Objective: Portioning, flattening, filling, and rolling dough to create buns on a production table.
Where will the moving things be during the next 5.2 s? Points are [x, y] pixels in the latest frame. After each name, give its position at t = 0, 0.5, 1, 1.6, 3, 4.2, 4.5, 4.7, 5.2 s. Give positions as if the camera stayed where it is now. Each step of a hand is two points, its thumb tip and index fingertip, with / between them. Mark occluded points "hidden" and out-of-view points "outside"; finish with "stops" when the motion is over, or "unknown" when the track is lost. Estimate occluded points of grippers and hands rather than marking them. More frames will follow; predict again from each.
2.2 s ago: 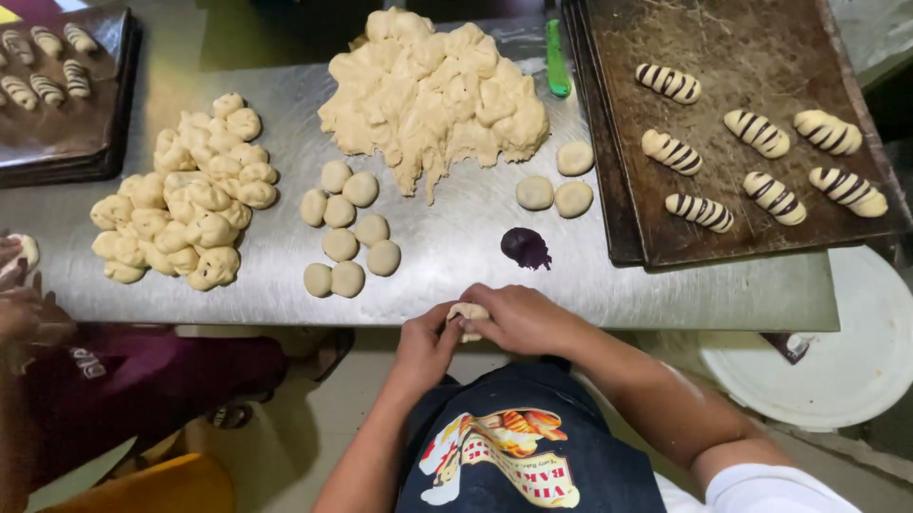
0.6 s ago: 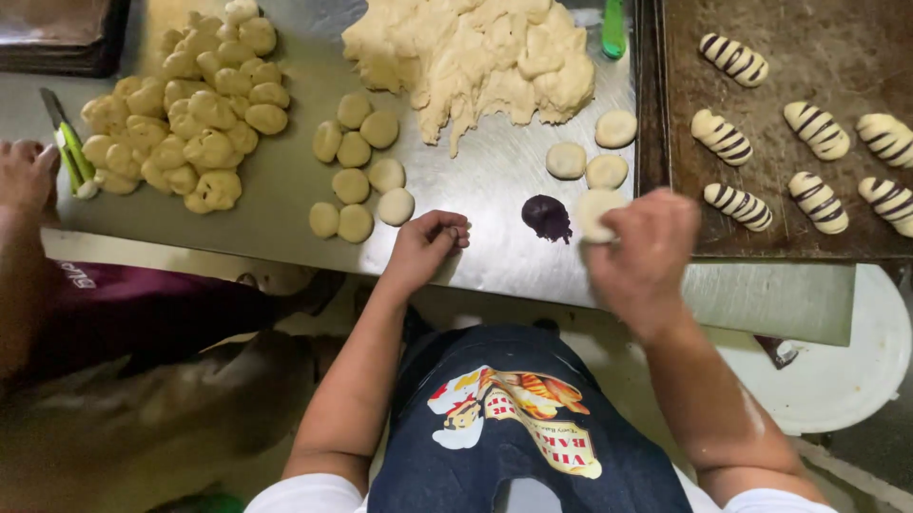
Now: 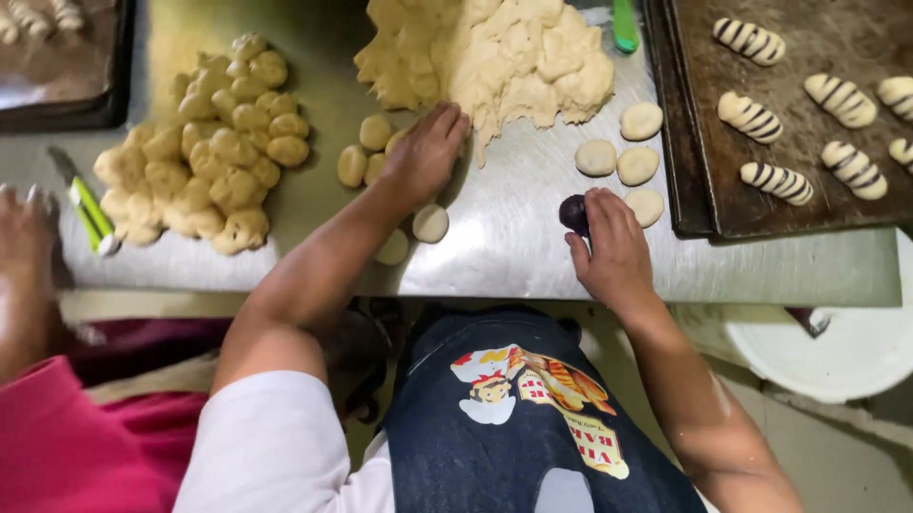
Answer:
filled dough ball: hidden hidden hidden [508, 271] [486, 280] [499, 261] [497, 253] [501, 258] [397, 179]
left hand: [460, 142]/[465, 117] [455, 156]/[454, 136] [407, 60]/[397, 58] [495, 269]/[524, 255] [507, 299]/[468, 248] [494, 276]/[490, 271] [501, 283]/[505, 254] [508, 286]/[497, 246] [396, 198]/[383, 162]
right hand: [567, 230]/[587, 192] [567, 230]/[586, 195] [576, 229]/[585, 185] [574, 226]/[581, 187] [503, 290]/[492, 265] [505, 274]/[504, 271] [525, 262]/[504, 257] [524, 266]/[518, 262] [545, 235]/[540, 207]

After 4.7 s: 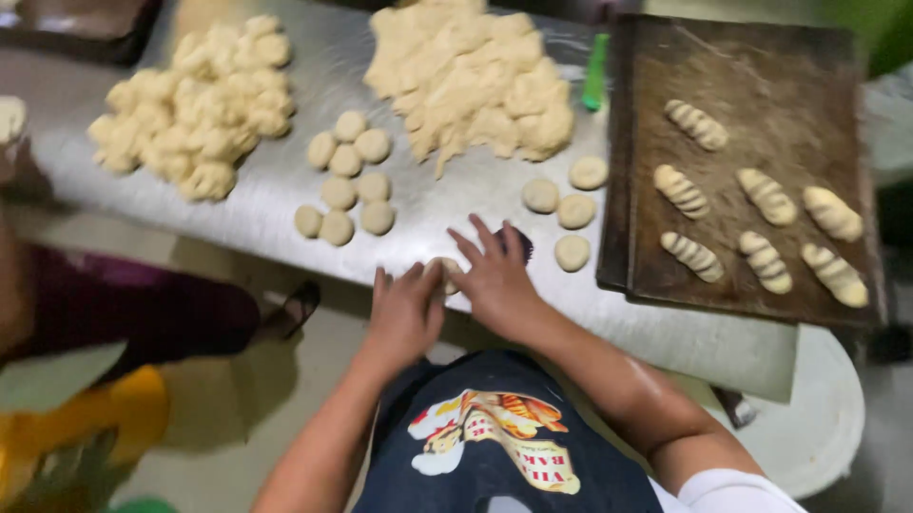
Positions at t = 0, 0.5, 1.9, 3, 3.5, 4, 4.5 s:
lump of purple filling: [516, 245] hidden [499, 236] stops
filled dough ball: [445, 275] [364, 177] [330, 178] stops
filled dough ball: hidden hidden [352, 279] [414, 258] [412, 246] [423, 279] [442, 282]
left hand: [440, 301]/[440, 261] [355, 193]/[349, 157] [341, 251]/[367, 258] [411, 290]/[422, 238] [414, 259]/[409, 209] [425, 289]/[431, 269] [438, 276]/[459, 264]
right hand: [456, 284]/[454, 280] [490, 263]/[490, 236] [499, 245]/[501, 229] [493, 248]/[493, 249] [413, 256]/[415, 257] [436, 282]/[420, 260] [444, 299]/[446, 289]

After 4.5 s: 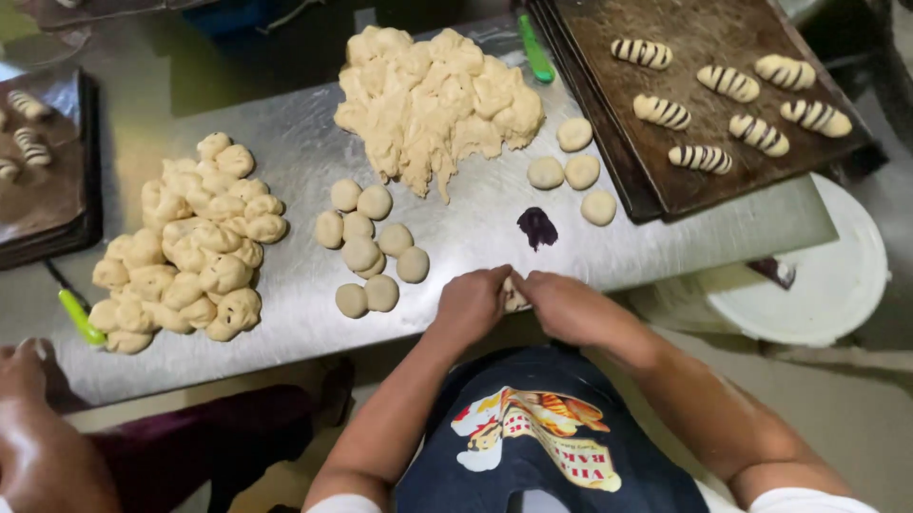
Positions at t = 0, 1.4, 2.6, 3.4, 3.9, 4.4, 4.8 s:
lump of purple filling: [536, 227] hidden [521, 211] stops
filled dough ball: [514, 292] [511, 280] hidden [308, 187] stops
filled dough ball: hidden hidden hidden [478, 289] [479, 272] [490, 292] [513, 284]
left hand: [505, 289]/[515, 269] [508, 286]/[486, 265] [365, 104]/[363, 110] [471, 282]/[469, 261] [458, 257]/[456, 228] [476, 297]/[486, 274] [501, 284]/[503, 251]
right hand: [527, 305]/[519, 297] [528, 256]/[515, 235] [514, 217]/[521, 189] [539, 223]/[545, 227] [481, 280]/[476, 265] [482, 323]/[473, 273] [526, 287]/[508, 266]

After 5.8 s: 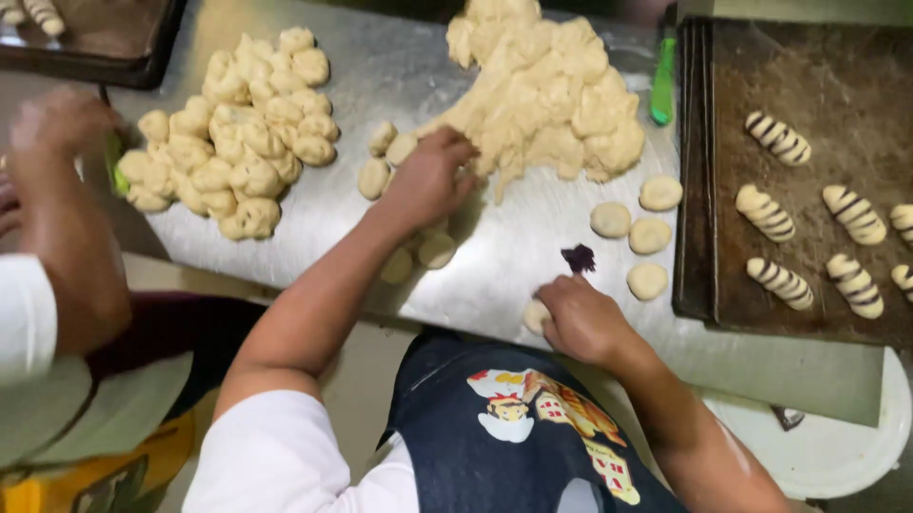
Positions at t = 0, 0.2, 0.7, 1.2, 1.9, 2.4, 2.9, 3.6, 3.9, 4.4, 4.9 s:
lump of purple filling: [578, 258] hidden hidden hidden [577, 309] [521, 315] hidden hidden hidden hidden hidden
filled dough ball: [538, 316] [513, 249] [457, 216] stops
filled dough ball: hidden hidden hidden [391, 209] [536, 288] [524, 307] [553, 318] [547, 302] [550, 315] [592, 274] [505, 261]
left hand: [473, 179]/[478, 157] [444, 88]/[446, 66] [449, 24]/[455, 13] [374, 211]/[400, 190] [515, 318]/[531, 314] [511, 328]/[523, 263] [532, 337]/[547, 289] [540, 312]/[542, 291] [544, 307]/[544, 302] [454, 244]/[474, 219] [454, 144]/[444, 114]
right hand: [547, 325]/[543, 305] [517, 253]/[525, 248] [548, 255]/[556, 233] [570, 302]/[579, 300] [565, 318]/[579, 289] [520, 321]/[532, 299] [553, 315]/[557, 301] [568, 322]/[564, 297] [560, 317]/[561, 300] [598, 295]/[591, 306] [556, 266]/[563, 246]

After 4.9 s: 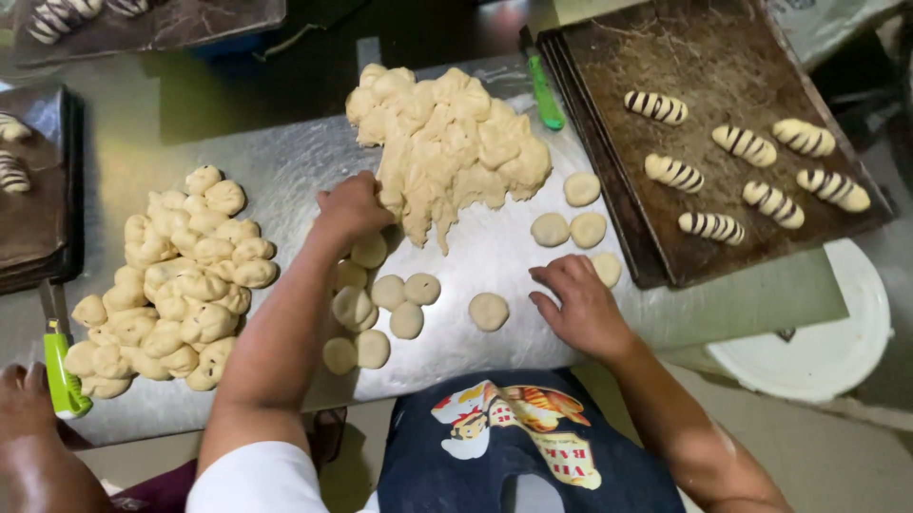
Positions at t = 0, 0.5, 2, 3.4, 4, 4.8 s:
green-handled knife: [542, 86] [542, 86] [630, 299] [647, 283] [634, 315] [629, 308]
filled dough ball: [582, 188] [582, 188] [582, 188] [582, 188] [579, 185] [568, 267]
left hand: [397, 219]/[377, 195] [319, 162]/[310, 149] [564, 233]/[530, 224] [386, 244]/[362, 231] [592, 191]/[576, 173] [586, 317]/[543, 279]
right hand: [535, 296]/[533, 276] [520, 285]/[512, 255] [649, 343]/[645, 312] [639, 305]/[656, 291] [651, 340]/[646, 312] [659, 339]/[641, 304]

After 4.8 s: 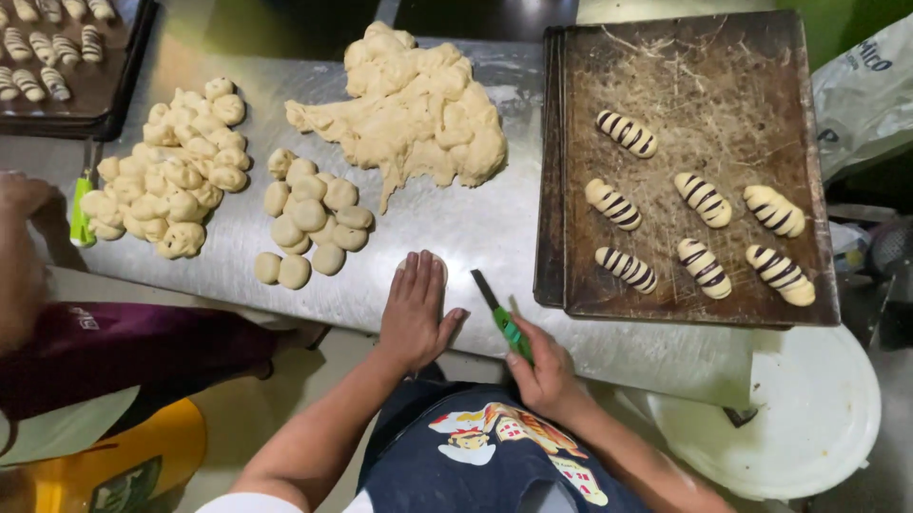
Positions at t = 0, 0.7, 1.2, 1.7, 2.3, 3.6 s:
green-handled knife: [504, 321] [501, 300] [498, 294] [506, 305] [481, 325] [487, 326]
filled dough ball: [429, 258] [244, 373] [244, 373] [421, 292] [433, 279] hidden
left hand: [464, 315]/[440, 267] outside/[324, 466] outside [454, 327]/[420, 278] [460, 297]/[426, 258] [462, 303]/[431, 259]
right hand: [511, 356]/[510, 320] [495, 330]/[511, 317] [492, 325]/[509, 313] [505, 333]/[515, 321] [485, 350]/[495, 343] [490, 340]/[486, 337]

